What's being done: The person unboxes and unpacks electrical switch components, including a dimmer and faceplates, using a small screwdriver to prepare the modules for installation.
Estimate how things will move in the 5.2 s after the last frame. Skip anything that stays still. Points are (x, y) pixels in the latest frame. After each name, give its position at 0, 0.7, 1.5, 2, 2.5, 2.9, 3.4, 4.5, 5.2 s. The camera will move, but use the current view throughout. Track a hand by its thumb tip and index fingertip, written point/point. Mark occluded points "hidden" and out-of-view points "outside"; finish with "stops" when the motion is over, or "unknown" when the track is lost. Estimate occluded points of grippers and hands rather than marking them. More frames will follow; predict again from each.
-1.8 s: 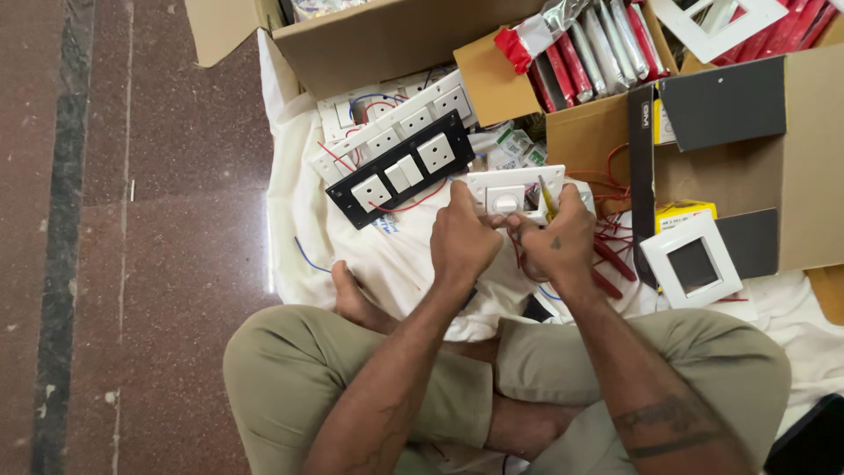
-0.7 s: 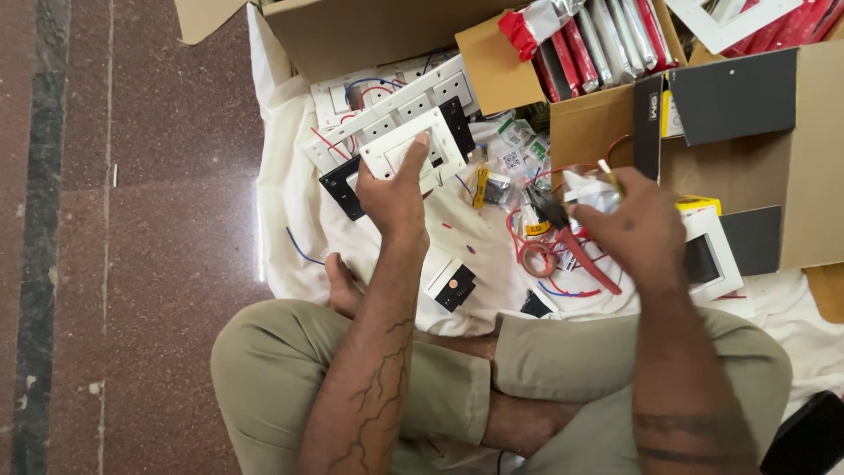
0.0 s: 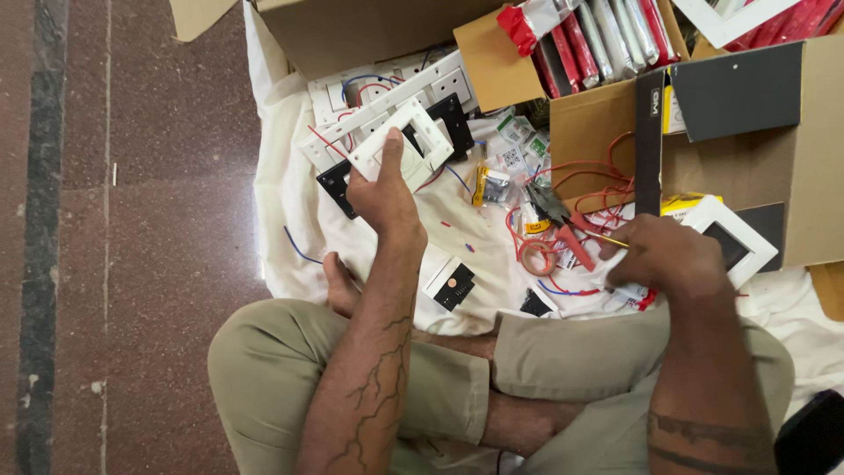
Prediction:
white switch plate with dimmer knob: (402, 148) (400, 153) (406, 146) (399, 148) (398, 146) (404, 144) (455, 158) (482, 164) (478, 161)
small yellow screwdriver: (612, 241) (552, 205) hidden hidden (496, 126) (498, 122) (560, 184) (518, 192) (503, 206)
small white and black switch module: hidden hidden hidden hidden hidden (483, 124) (535, 176) (504, 162) (501, 161)
red-handled pliers: (563, 227) (548, 217) (560, 226) (568, 233) stops
left hand: (392, 133)/(385, 132) (393, 138)/(385, 135) (401, 134)/(389, 130) (394, 134)/(384, 132) (392, 132)/(384, 131) (395, 130)/(386, 129) (449, 138)/(449, 138) (464, 139)/(474, 151) (457, 136)/(470, 148)
right hand: (608, 280)/(608, 251) (540, 229)/(555, 205) (454, 118)/(476, 101) (468, 116)/(485, 123) (468, 141)/(488, 124) (473, 144)/(500, 133) (541, 182)/(530, 193) (499, 184)/(515, 173) (496, 184)/(510, 181)

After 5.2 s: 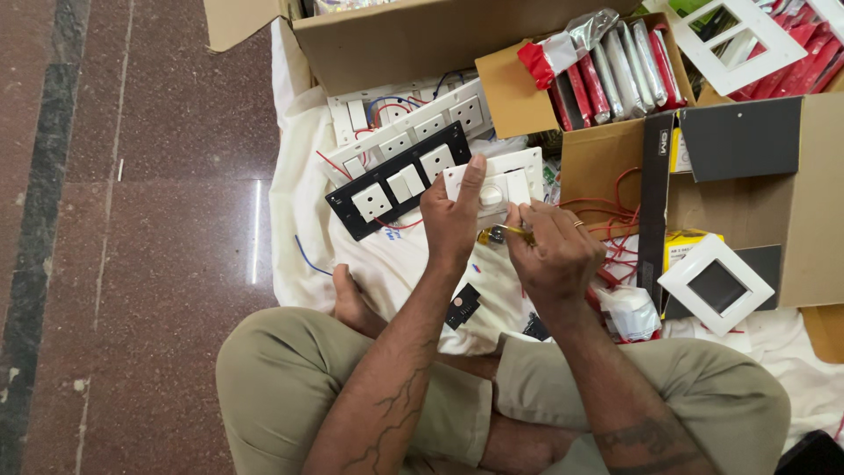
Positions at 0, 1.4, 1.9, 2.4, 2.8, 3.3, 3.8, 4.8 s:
white switch plate with dimmer knob: (494, 187) (500, 195) (503, 200) (488, 189) (515, 216) (498, 202) stops
small yellow screwdriver: (517, 232) (560, 211) (560, 213) (525, 229) (551, 217) (587, 201) (551, 218) (550, 209)
small white and black switch module: (517, 189) (521, 195) (523, 200) (503, 184) (527, 213) (517, 202) stops
left hand: (476, 163)/(486, 174) (482, 166)/(491, 182) (490, 168)/(494, 192) (457, 159)/(473, 177) (496, 176)/(509, 197) (481, 162)/(486, 191) (482, 167)/(483, 201) (473, 170)/(482, 193)
right hand: (512, 211)/(525, 209) (516, 216)/(536, 206) (520, 219)/(524, 219) (494, 236)/(492, 235) (544, 215)/(537, 202) (554, 207)/(550, 206) (512, 225)/(517, 217) (521, 203)/(515, 207)

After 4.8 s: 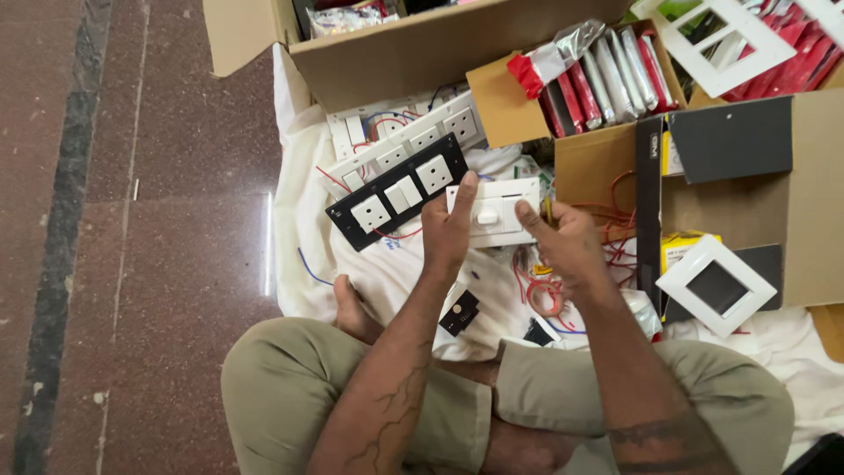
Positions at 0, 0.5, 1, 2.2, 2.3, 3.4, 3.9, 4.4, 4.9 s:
white switch plate with dimmer knob: (494, 212) (493, 218) (499, 219) (510, 255) (507, 262) (521, 204) (483, 245) (479, 265) (477, 256)
small yellow screwdriver: (547, 214) (546, 217) (550, 212) (566, 238) (560, 244) (595, 198) (552, 219) (560, 227) (557, 229)
small white and black switch module: (513, 214) (511, 215) (516, 220) (524, 246) (521, 251) (539, 207) (498, 248) (492, 268) (493, 257)
left hand: (470, 178)/(481, 200) (471, 182)/(481, 209) (478, 182)/(481, 220) (502, 218)/(502, 203) (494, 210)/(487, 191) (496, 196)/(474, 188) (456, 247)/(450, 230) (457, 265)/(458, 249) (454, 243)/(454, 233)
right hand: (518, 208)/(514, 213) (510, 222)/(512, 214) (519, 205)/(514, 212) (546, 256)/(545, 251) (550, 262)/(543, 257) (559, 203)/(556, 198) (528, 236)/(538, 215) (539, 253)/(562, 239) (538, 234)/(547, 231)

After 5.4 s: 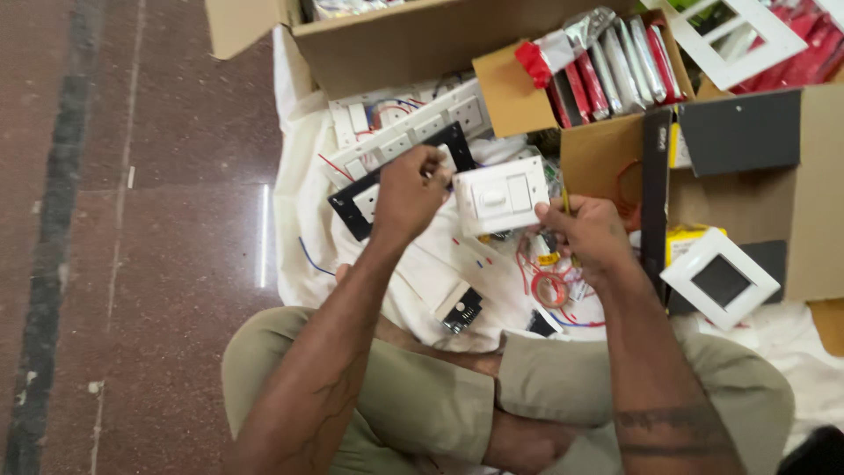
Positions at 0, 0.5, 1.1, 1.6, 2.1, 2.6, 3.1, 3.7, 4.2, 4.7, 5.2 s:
white switch plate with dimmer knob: (502, 197) (536, 170) (525, 178) (524, 177) (525, 177) (525, 177) (525, 177) (525, 177) (518, 183) (503, 179) (505, 184)
small yellow screwdriver: (566, 201) (590, 191) (566, 205) (572, 200) (763, 246) (761, 212) (579, 192) (578, 197) (579, 191) (561, 190) (568, 193)
white single-opening cover frame: (719, 277) (719, 277) (719, 277) (719, 277) (716, 272) (702, 243) (535, 177) (530, 175) (519, 181) (504, 178) (503, 183)
small white and black switch module: (520, 194) (549, 174) (538, 183) (538, 180) (540, 180) (540, 180) (540, 180) (540, 180) (526, 181) (516, 180) (518, 184)
left hand: (449, 173)/(445, 162) (465, 185)/(459, 179) (468, 187)/(458, 181) (470, 190)/(461, 185) (470, 204)/(462, 191) (468, 214)/(461, 202) (480, 207)/(473, 192) (494, 239)/(487, 181) (496, 201)/(467, 161) (476, 181)/(464, 184) (477, 189)/(473, 176)
right hand: (539, 209)/(537, 220) (560, 196)/(560, 194) (543, 206)/(558, 214) (545, 207)/(560, 202) (708, 268)/(748, 244) (715, 230)/(743, 222) (552, 189)/(557, 197) (541, 197)/(564, 205) (538, 190)/(547, 194) (536, 192)/(535, 195) (540, 186)/(545, 159)

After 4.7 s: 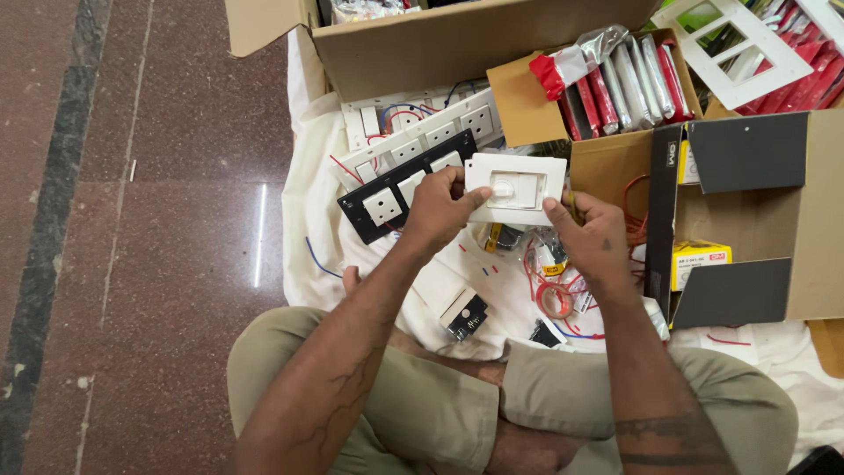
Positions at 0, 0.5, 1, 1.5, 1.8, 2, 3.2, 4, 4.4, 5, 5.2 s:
white switch plate with dimmer knob: (514, 191) (516, 196) (516, 197) (517, 201) (519, 208) (521, 211) (509, 216) (503, 221) (524, 221) (639, 202) (637, 179)
small yellow screwdriver: (571, 205) (579, 207) (578, 202) (582, 199) (583, 200) (578, 200) (569, 200) (567, 205) (622, 206) (704, 208) (706, 207)
white single-opening cover frame: (517, 190) (516, 195) (515, 197) (517, 201) (519, 208) (521, 211) (509, 216) (503, 221) (524, 221) (639, 202) (638, 179)
small white and black switch module: (526, 193) (529, 196) (532, 197) (534, 202) (535, 210) (536, 216) (525, 217) (520, 224) (534, 235) (642, 224) (641, 203)
left hand: (488, 192)/(475, 194) (488, 200)/(484, 187) (487, 203)/(483, 187) (490, 196)/(485, 195) (490, 194)/(484, 197) (493, 196)/(484, 199) (484, 187)/(480, 189) (477, 186)/(479, 187) (486, 179)/(488, 176) (484, 179)/(481, 187) (487, 182)/(483, 188)
right hand: (546, 205)/(544, 208) (551, 200)/(556, 174) (557, 196)/(557, 176) (558, 195)/(556, 186) (558, 196)/(553, 203) (559, 194)/(551, 205) (551, 196)/(544, 216) (544, 207)/(539, 208) (560, 225)/(566, 216) (661, 227)/(686, 227) (662, 211)/(688, 211)

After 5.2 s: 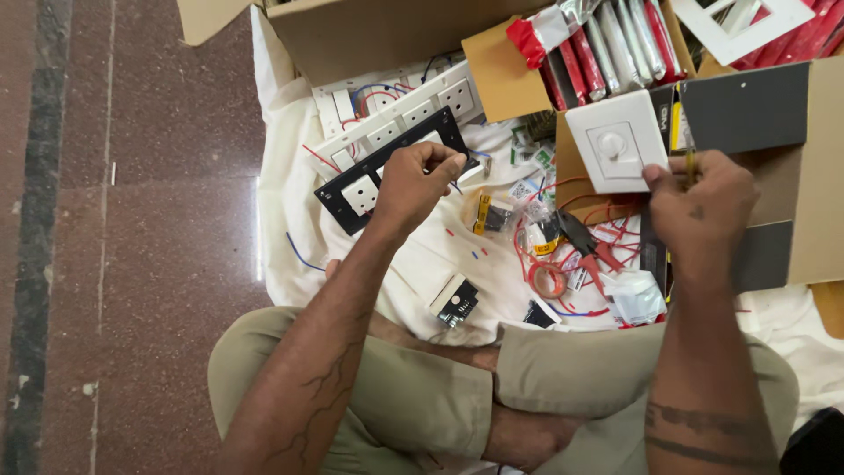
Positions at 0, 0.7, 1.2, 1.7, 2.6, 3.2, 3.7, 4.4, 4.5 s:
white switch plate with dimmer knob: (617, 144) (604, 173) stops
small yellow screwdriver: (690, 168) (626, 255) (645, 209) (609, 198) (661, 199) (618, 201) (563, 69) (695, 121) (723, 132)
white single-opening cover frame: (617, 144) (604, 173) stops
small white and black switch module: (622, 169) (612, 195) stops
crumpled white and red plastic wrapper: (636, 297) (615, 303) (601, 245) (560, 247) (633, 285) stops
torn silver and red wrapper: (551, 25) (551, 25) (551, 25) (551, 25) (551, 25) (551, 25) (551, 25) (533, 69) (506, 118)
red and white faceplate packet: hidden hidden hidden hidden hidden hidden hidden (623, 20) (620, 72)
left hand: (461, 159)/(458, 166) (462, 160)/(459, 164) (443, 165)/(437, 169) (470, 208)/(459, 196) (461, 174)/(454, 166) (463, 168)/(461, 145) (470, 161)/(464, 152) (491, 175)/(478, 167) (499, 172)/(487, 168)
right hand: (645, 175)/(672, 173) (603, 294)/(625, 259) (626, 231)/(654, 229) (588, 215)/(591, 227) (625, 203)/(648, 200) (588, 215)/(603, 210) (566, 92)/(581, 83) (669, 62)/(681, 74) (668, 125)/(676, 137)

